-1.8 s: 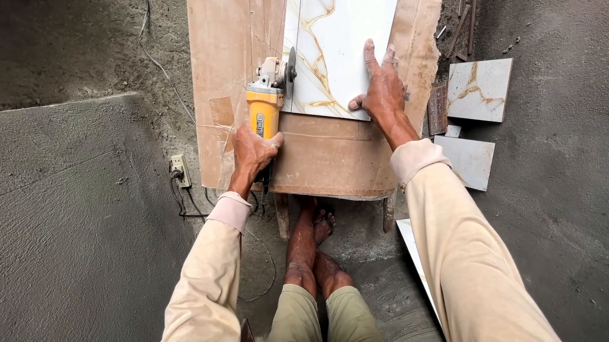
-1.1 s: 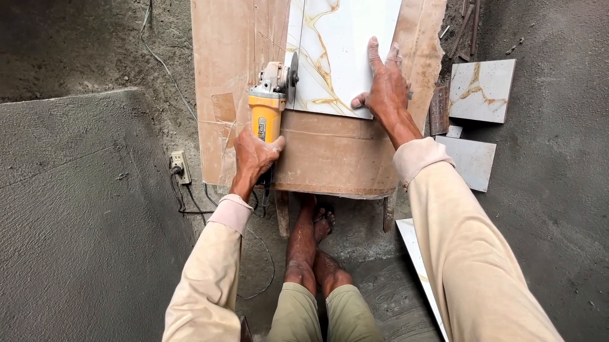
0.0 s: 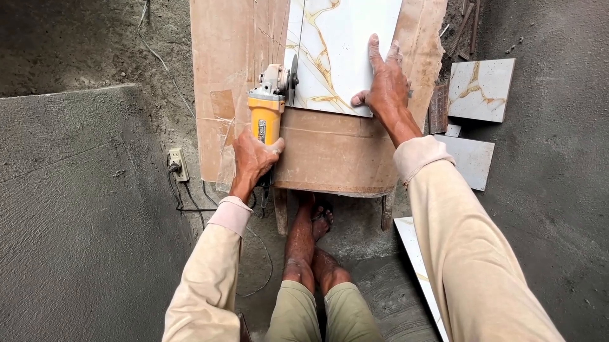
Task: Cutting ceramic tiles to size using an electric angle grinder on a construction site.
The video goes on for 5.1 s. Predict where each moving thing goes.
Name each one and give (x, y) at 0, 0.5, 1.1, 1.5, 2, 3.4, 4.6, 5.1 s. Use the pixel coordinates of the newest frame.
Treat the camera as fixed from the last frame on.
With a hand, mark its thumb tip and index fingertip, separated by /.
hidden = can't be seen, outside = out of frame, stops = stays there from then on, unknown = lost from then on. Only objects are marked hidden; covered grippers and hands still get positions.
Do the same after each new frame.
yellow angle grinder: (266, 118) (266, 120) (265, 126) (264, 128) (265, 129) (224, 231) (292, 260) (264, 292)
left hand: (282, 139)/(262, 136) (282, 143)/(262, 139) (280, 148)/(261, 144) (280, 149)/(260, 146) (280, 151)/(260, 149) (243, 251)/(232, 245) (315, 308)/(293, 282) (286, 326)/(264, 292)
right hand: (352, 102)/(375, 34) (351, 103)/(375, 34) (353, 102)/(375, 34) (353, 102)/(374, 34) (353, 103)/(374, 34) (258, 293)/(256, 284) (333, 331)/(333, 319) outside/(272, 335)

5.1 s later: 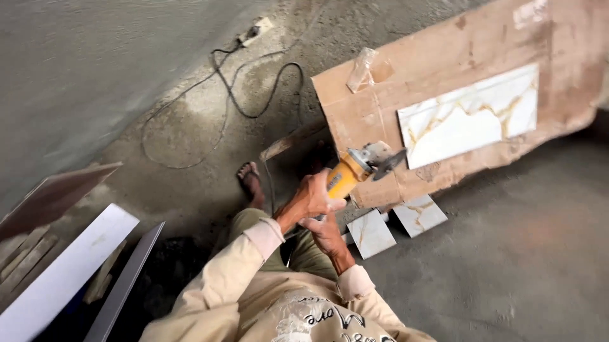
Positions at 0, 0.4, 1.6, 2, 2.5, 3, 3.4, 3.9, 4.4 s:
yellow angle grinder: (342, 181) (276, 167) (308, 163) (374, 143) (434, 119) (452, 116) (461, 116) (462, 107) (469, 108)
large white tile with gold veins: (471, 119) (471, 119) (471, 119) (471, 119) (471, 119) (471, 119) (497, 132) (484, 128) (466, 128)
thin white tile strip: (468, 91) (468, 91) (516, 105) outside (464, 209) (456, 210) stops
left hand: (344, 206)/(335, 180) (281, 190)/(266, 170) (315, 184)/(295, 170) (369, 164)/(354, 148) (421, 139)/(411, 120) (436, 135)/(434, 116) (449, 134)/(439, 114) (446, 122)/(441, 102) (437, 129)/(445, 97)
right hand: (295, 219)/(304, 202) (272, 214)/(285, 192) (529, 119)/(520, 120) outside (490, 233)/(485, 233) (465, 219)/(462, 219) (434, 166)/(440, 176) (429, 163)/(434, 172) (437, 186)/(440, 190)

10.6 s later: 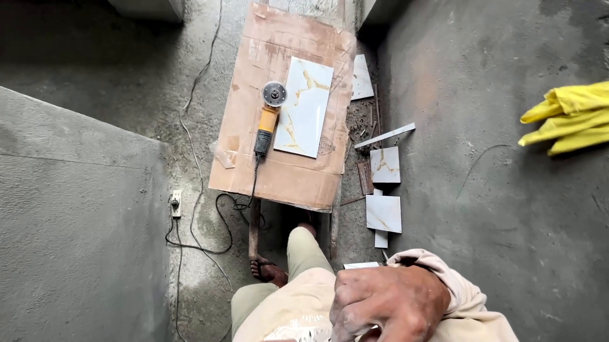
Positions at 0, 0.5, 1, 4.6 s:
large white tile with gold veins: (304, 107) (304, 107) (306, 106) (202, 241)
right hand: outside/(383, 332) (341, 51)/(329, 67) (316, 74)/(322, 63) (140, 324)/(171, 336)

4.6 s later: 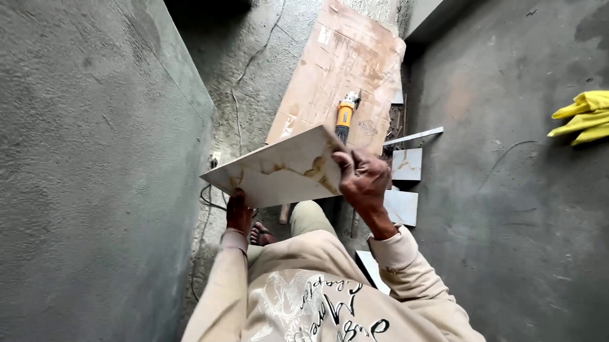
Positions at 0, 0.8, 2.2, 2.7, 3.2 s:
large white tile with gold veins: (281, 171) (298, 181) (332, 220) (367, 175) (353, 82)
left hand: (248, 205)/(242, 188) (255, 199)/(257, 211) (216, 211)/(209, 213) unknown
right hand: (337, 151)/(349, 170) (352, 169)/(342, 165) (372, 219)/(366, 227) (392, 179)/(390, 192) (378, 81)/(377, 92)

